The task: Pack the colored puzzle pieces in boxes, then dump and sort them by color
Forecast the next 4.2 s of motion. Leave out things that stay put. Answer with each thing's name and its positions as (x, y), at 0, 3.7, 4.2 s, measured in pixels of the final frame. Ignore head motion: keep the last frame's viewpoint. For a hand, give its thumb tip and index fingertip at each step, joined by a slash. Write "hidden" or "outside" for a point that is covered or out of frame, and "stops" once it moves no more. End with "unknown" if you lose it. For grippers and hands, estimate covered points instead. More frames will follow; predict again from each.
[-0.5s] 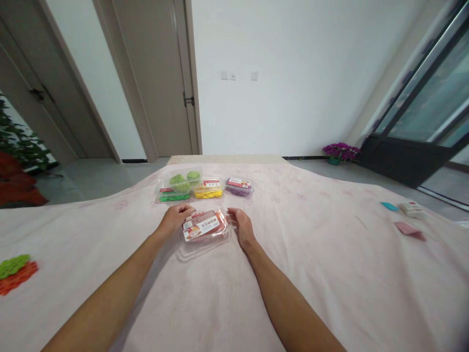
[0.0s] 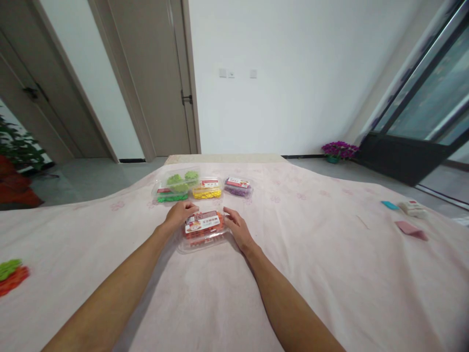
left hand: (198, 209)/(195, 212) (192, 205)/(195, 210) (187, 218)/(191, 213)
right hand: (225, 219)/(223, 209) (221, 207)/(220, 219) (219, 213)/(219, 211)

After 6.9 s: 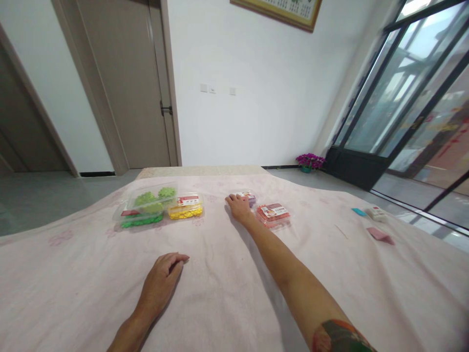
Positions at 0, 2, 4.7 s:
clear box of light green pieces: (155, 198) hidden (226, 200)
clear lidded box for yellow pieces: (185, 207) (207, 215) (239, 219)
pile of yellow puzzle pieces: (185, 211) (207, 220) (240, 224)
right hand: (234, 205)/(227, 202) (222, 214)/(219, 214) (265, 220)/(265, 207)

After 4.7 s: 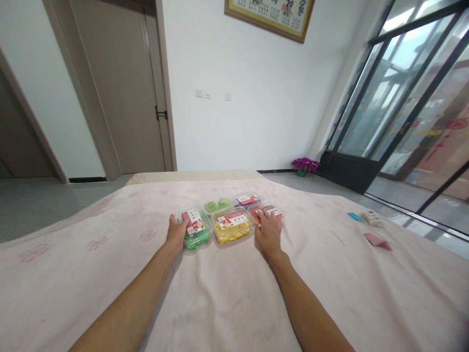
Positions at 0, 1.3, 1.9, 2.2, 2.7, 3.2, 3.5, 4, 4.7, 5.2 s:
clear lidded box for yellow pieces: (232, 226) (232, 226) (232, 226) (232, 226) (232, 226) (232, 226) (232, 226) (232, 226) (225, 242) (145, 285)
pile of yellow puzzle pieces: (232, 232) (232, 232) (232, 232) (232, 232) (232, 232) (232, 232) (232, 232) (232, 232) (222, 250) (142, 293)
right hand: (259, 227)/(259, 213) (252, 250)/(253, 242) (252, 250)/(251, 249) (253, 251)/(251, 248) (253, 251)/(251, 248) (253, 252)/(251, 248) (253, 251)/(251, 247) (251, 239)/(247, 220) (233, 254)/(231, 253) (117, 333)/(119, 324)

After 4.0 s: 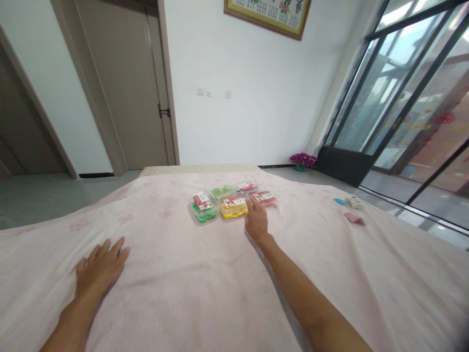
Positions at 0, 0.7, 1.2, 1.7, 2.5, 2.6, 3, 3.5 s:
clear lidded box for yellow pieces: (234, 206) (229, 218) (170, 244) (159, 248) (151, 248) (151, 248) (153, 247) (156, 246)
pile of yellow puzzle pieces: (234, 210) (226, 223) (167, 248) (153, 256) (139, 253) (139, 253) (142, 252) (144, 251)
left hand: (125, 248)/(121, 239) (126, 248)/(122, 238) (130, 235)/(139, 227) (138, 232)/(143, 225) (120, 230)/(136, 225) (117, 232)/(134, 225) (131, 233)/(134, 225) (141, 235)/(137, 224)
right hand: (249, 214)/(246, 200) (235, 224)/(234, 224) (158, 265)/(158, 261) (167, 272)/(161, 253) (152, 261)/(147, 252) (151, 259)/(147, 250) (159, 240)/(156, 239) (163, 238)/(159, 237)

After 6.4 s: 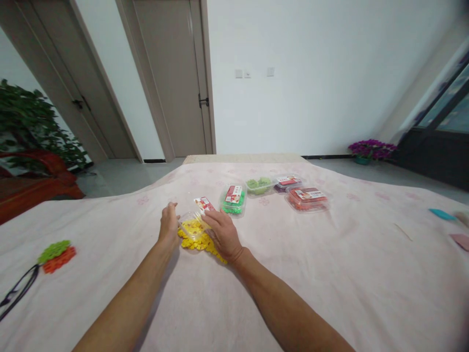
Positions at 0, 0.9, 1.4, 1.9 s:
left hand: (172, 203)/(177, 204) (180, 205)/(182, 204) (184, 206)/(184, 207) (189, 208)/(186, 208)
right hand: (207, 231)/(201, 219) (186, 252)/(187, 229) (192, 243)/(190, 226) (181, 254)/(182, 231)

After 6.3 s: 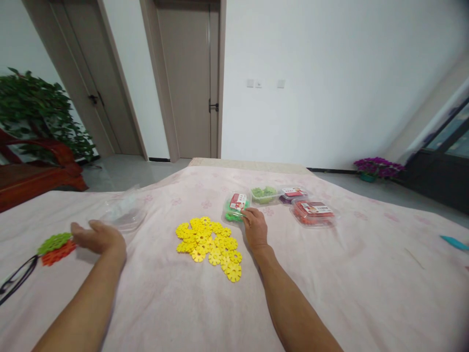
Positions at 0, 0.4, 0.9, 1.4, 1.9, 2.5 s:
clear box of dark green pieces: (237, 207) (217, 221) (211, 222) (205, 217) (209, 217) (209, 219)
left hand: (102, 219)/(90, 214) (217, 240)/(202, 207) (207, 231)/(190, 206) (193, 218)/(191, 207) (212, 226)/(199, 206) (207, 219)/(196, 207)
right hand: (243, 217)/(239, 213) (218, 229)/(215, 226) (239, 222)/(233, 209) (212, 232)/(209, 232) (217, 224)/(215, 228) (215, 225)/(214, 229)

